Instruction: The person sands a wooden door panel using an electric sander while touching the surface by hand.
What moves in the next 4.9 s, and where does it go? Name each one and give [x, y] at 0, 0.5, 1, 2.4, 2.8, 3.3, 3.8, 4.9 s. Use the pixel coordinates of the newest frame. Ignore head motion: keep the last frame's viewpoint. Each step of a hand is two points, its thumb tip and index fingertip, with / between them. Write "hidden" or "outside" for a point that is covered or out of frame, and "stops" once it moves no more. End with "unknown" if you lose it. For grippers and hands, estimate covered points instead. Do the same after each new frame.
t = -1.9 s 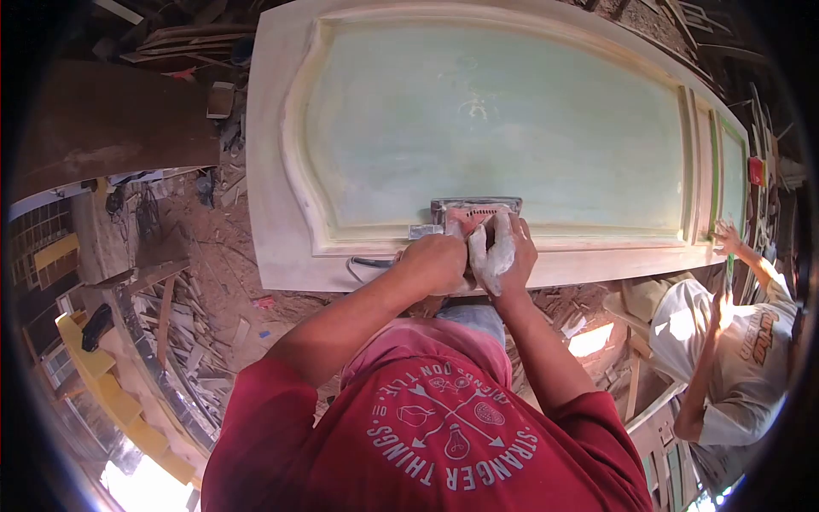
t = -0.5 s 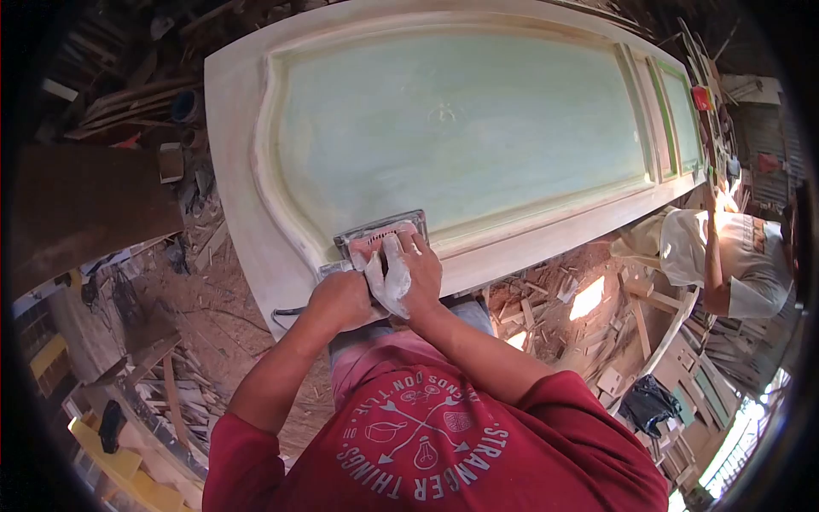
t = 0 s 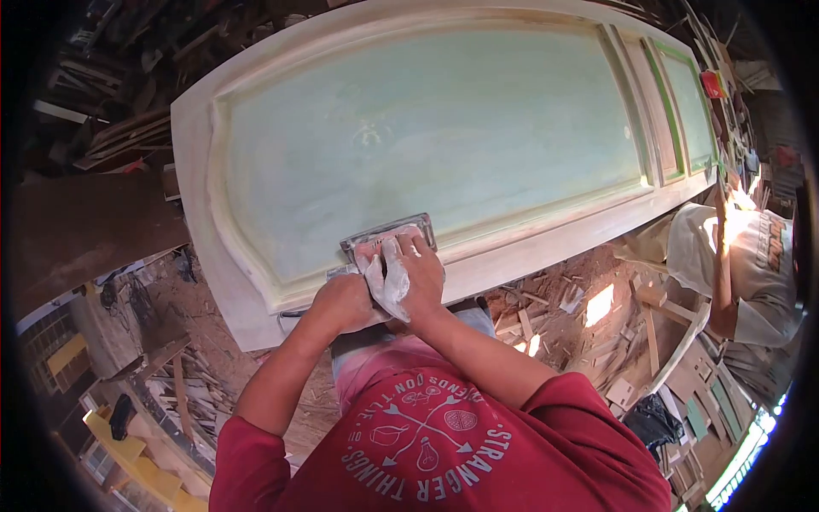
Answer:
red electric sheet sander: [388, 250] [481, 221] [512, 212] [574, 190] [613, 180] [595, 189] [530, 208] [626, 176]
left hand: [390, 311]/[370, 299] [487, 285]/[461, 273] [522, 276]/[491, 262] [576, 252]/[557, 241] [623, 230]/[603, 226] [605, 244]/[582, 237] [522, 272]/[503, 260] [634, 225]/[617, 218]
right hand: [376, 257]/[388, 250] [484, 226]/[492, 217] [520, 217]/[526, 213] [585, 197]/[588, 192] [624, 185]/[627, 184] [605, 196]/[607, 194] [535, 216]/[537, 208] [637, 181]/[638, 176]

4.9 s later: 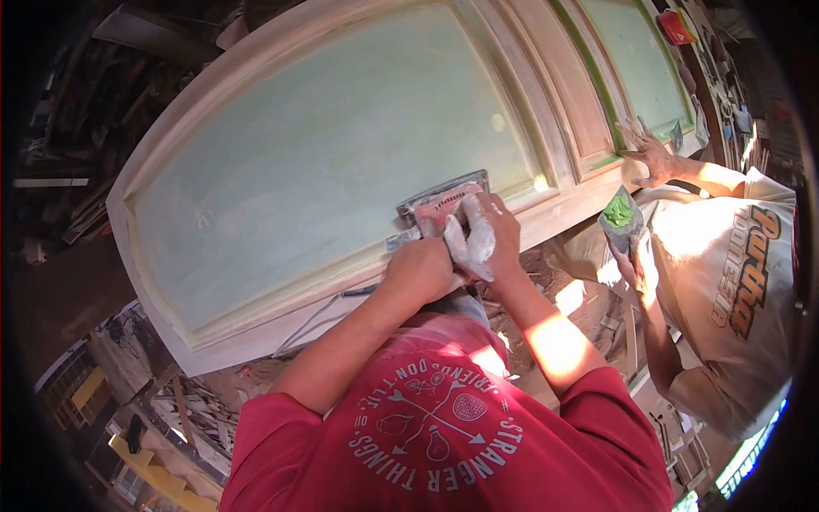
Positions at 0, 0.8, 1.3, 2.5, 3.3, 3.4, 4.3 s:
red electric sheet sander: [445, 211] [492, 189] [423, 219] [477, 195] [346, 254] [324, 263] [190, 335]
left hand: [466, 276]/[442, 267] [514, 245]/[504, 240] [451, 286]/[428, 270] [508, 252]/[485, 243] [369, 308]/[350, 299] [344, 313]/[329, 305] [210, 354]/[192, 319]
right hand: [453, 220]/[464, 209] [512, 190]/[522, 184] [429, 228]/[440, 224] [494, 197]/[502, 178] [347, 262]/[358, 251] [322, 271]/[333, 261] [185, 339]/[189, 332]

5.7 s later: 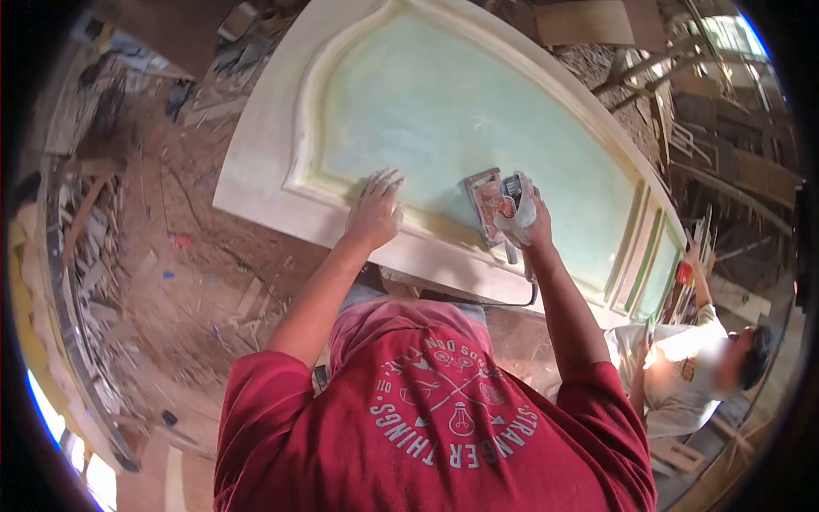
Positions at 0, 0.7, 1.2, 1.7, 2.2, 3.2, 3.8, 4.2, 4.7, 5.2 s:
red electric sheet sander: [495, 206] [582, 146] [589, 182] [589, 219] [602, 160] [599, 191] [605, 178] [605, 178] [604, 177] [600, 166]
left hand: [402, 206]/[401, 176] [490, 176]/[491, 132] [490, 177]/[497, 132] stops
right hand: [501, 210]/[517, 175] [582, 139]/[593, 135] [591, 181]/[607, 164] [594, 216]/[609, 205] [604, 149]/[619, 145] [606, 185]/[617, 179] [611, 167]/[623, 165] [613, 169]/[628, 165] [611, 167]/[625, 163] [606, 159]/[622, 153]

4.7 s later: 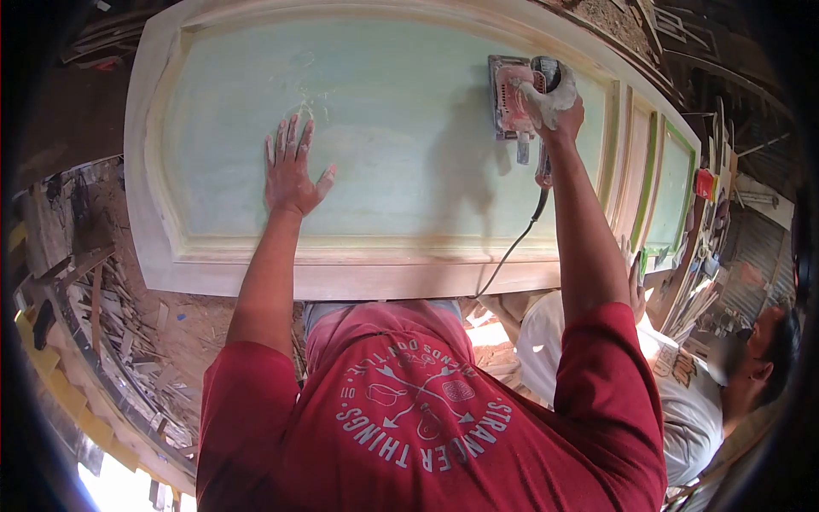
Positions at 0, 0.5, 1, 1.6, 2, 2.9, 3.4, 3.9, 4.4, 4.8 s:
red electric sheet sander: [520, 100] [506, 85] [505, 96] [452, 94] [502, 109] [508, 98] [495, 132] [537, 118] [537, 107] [546, 137]
right hand: [523, 82]/[553, 66] [508, 72]/[541, 52] [512, 86]/[530, 57] [455, 87]/[474, 47] [511, 104]/[531, 70] [511, 81]/[532, 60] [500, 121]/[525, 93] [546, 105]/[568, 93] [542, 89]/[567, 82] [556, 122]/[579, 114]

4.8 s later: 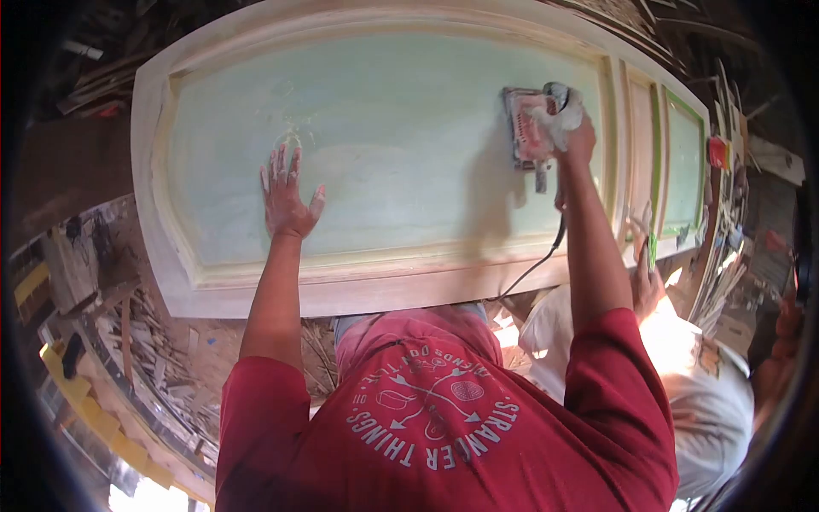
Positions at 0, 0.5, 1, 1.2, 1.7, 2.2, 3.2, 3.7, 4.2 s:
red electric sheet sander: [534, 127] [536, 155] [549, 171] [557, 125] [582, 98] [592, 162] [513, 199] [493, 170] [594, 152]
right hand: [540, 110]/[564, 97] [544, 140]/[568, 135] [556, 158]/[584, 147] [562, 103]/[587, 98] [592, 73]/[614, 76] [605, 145]/[626, 145] [518, 190]/[545, 176] [499, 167]/[526, 145] [608, 131]/[630, 137]

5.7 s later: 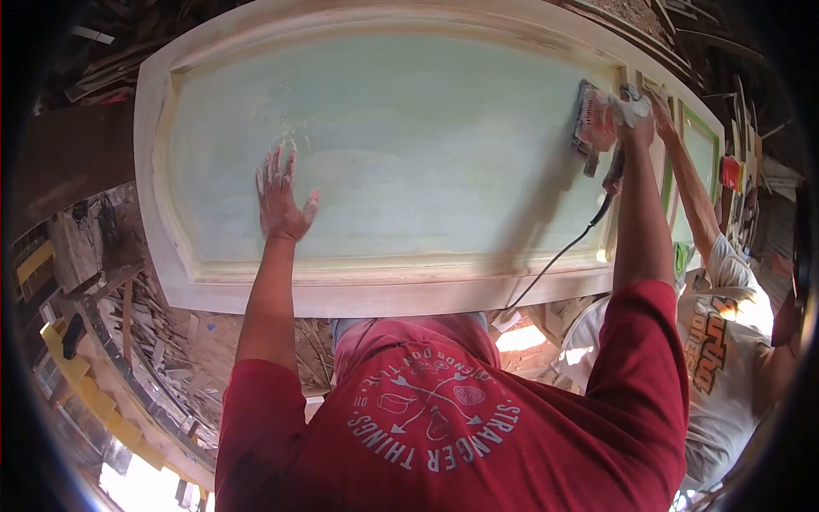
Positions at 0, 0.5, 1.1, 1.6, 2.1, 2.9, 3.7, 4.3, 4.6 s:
red electric sheet sander: [598, 122] [546, 97] [346, 92] [473, 122] [519, 171] [469, 206] [491, 212] [420, 216] [518, 212]
right hand: [612, 94]/[635, 100] [553, 70]/[581, 67] [332, 79]/[359, 57] [470, 101]/[505, 83] [524, 154]/[555, 146] [472, 198]/[502, 178] [495, 206]/[526, 187] [423, 228]/[451, 192] [523, 204]/[550, 191]

